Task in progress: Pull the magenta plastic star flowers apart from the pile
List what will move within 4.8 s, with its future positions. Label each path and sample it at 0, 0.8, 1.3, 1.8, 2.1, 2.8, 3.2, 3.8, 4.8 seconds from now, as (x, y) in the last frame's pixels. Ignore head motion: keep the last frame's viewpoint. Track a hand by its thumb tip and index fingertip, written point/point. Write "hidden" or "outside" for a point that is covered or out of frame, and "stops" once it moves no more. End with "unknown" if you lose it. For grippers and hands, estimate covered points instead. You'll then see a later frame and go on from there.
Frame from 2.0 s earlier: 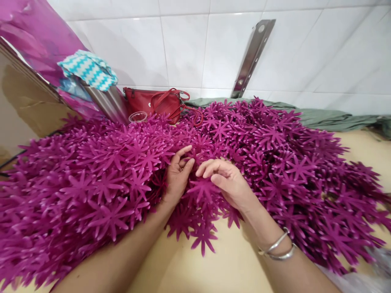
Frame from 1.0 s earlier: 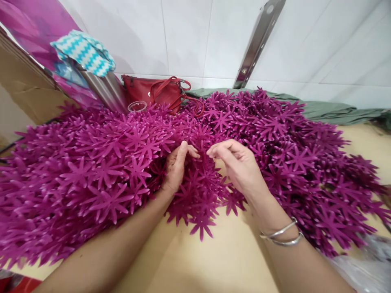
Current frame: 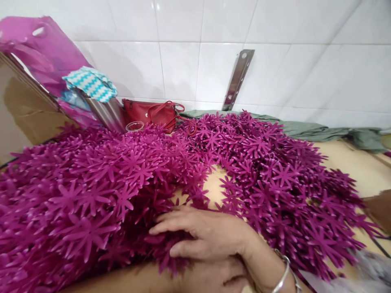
bunch of magenta plastic star flowers: hidden (208, 172) (214, 166) (220, 159) (232, 175) hidden hidden hidden hidden
small magenta plastic star flower: hidden hidden hidden hidden hidden hidden (208, 185) (218, 167) hidden
left hand: (227, 222)/(225, 229) (210, 215)/(216, 197) (230, 241)/(231, 209) (204, 198)/(189, 170) (193, 187)/(176, 166) (257, 273)/(251, 258) (232, 241)/(214, 203) (219, 199)/(218, 190) (223, 187)/(218, 156)
right hand: (169, 258)/(145, 239) (219, 174)/(212, 168) (201, 164)/(196, 163) (217, 165)/(215, 163) (224, 180)/(219, 175) (217, 185)/(212, 174) (218, 183)/(214, 180) (224, 166)/(223, 155) (206, 192)/(207, 193)

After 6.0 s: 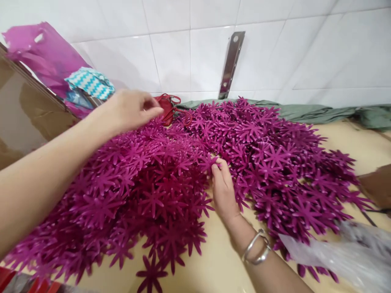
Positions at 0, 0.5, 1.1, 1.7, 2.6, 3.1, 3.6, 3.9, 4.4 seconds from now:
small magenta plastic star flower: (209, 162) (207, 166) (206, 163) (198, 169) (197, 171) (196, 167) (197, 167) (198, 165) (195, 166)
left hand: (152, 98)/(156, 114) (202, 160)/(206, 156) (200, 198)/(206, 198) (197, 171)/(193, 161) (194, 168)/(192, 178) (194, 167)/(194, 167) (193, 168)/(195, 168) (194, 166)/(192, 165) (192, 167)/(194, 165)

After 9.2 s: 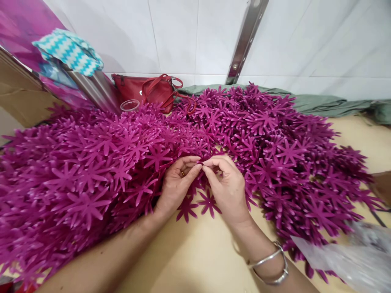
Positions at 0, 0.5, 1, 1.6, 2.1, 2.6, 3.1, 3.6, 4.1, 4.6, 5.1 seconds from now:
small magenta plastic star flower: (202, 163) (202, 162) (204, 162) (201, 162) (208, 159) (206, 161) (201, 165) (225, 153) (221, 155) stops
left hand: (202, 165)/(199, 160) (199, 164)/(200, 162) (203, 165)/(202, 162) (199, 163)/(198, 162) (193, 161)/(193, 158) (196, 161)/(193, 157) (199, 164)/(197, 160) (190, 160)/(190, 158) (190, 159)/(190, 158) (190, 158)/(190, 157) (197, 164)/(197, 156)
right hand: (207, 164)/(203, 166) (204, 164)/(204, 164) (208, 162)/(205, 166) (202, 165)/(204, 161) (214, 159)/(217, 160) (210, 161)/(213, 163) (201, 167)/(206, 171) (232, 149)/(230, 152) (215, 157)/(224, 151) (219, 153)/(223, 156) (219, 154)/(218, 156)

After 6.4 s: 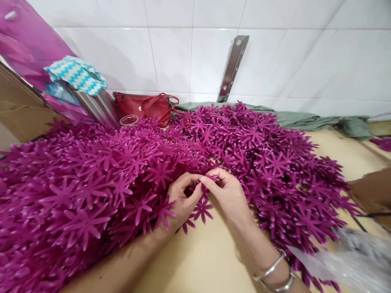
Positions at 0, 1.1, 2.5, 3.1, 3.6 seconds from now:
small magenta plastic star flower: (206, 178) (201, 181) (208, 167) (205, 172) (203, 176)
magenta plastic star flower: (164, 212) (164, 209) (161, 210) (147, 229) (157, 218)
left hand: (202, 182)/(206, 179) (198, 179)/(198, 181) (199, 179)/(193, 174) (203, 189)/(203, 182) (201, 180)/(194, 173)
right hand: (202, 174)/(206, 179) (201, 180)/(209, 185) (213, 165)/(215, 168) (209, 153)/(207, 149) (205, 177)/(208, 177)

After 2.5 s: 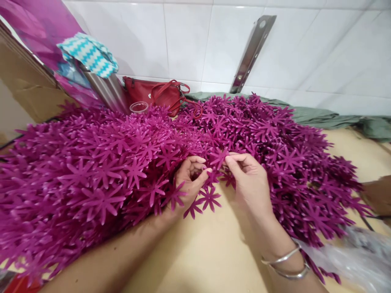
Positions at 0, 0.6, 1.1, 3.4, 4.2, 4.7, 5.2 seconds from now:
small magenta plastic star flower: (220, 158) (217, 163) (214, 166) hidden (226, 161) (220, 161) (228, 155)
magenta plastic star flower: (175, 195) (169, 210) (170, 201) hidden (111, 93) (130, 112) (97, 82)
left hand: (210, 169)/(203, 164) (214, 178)/(215, 172) (213, 170)/(206, 163) unknown
right hand: (226, 156)/(227, 159) (226, 142)/(223, 138) (217, 167)/(219, 167) (193, 120)/(191, 112) (228, 158)/(228, 162) (219, 163)/(217, 166) (228, 158)/(223, 157)

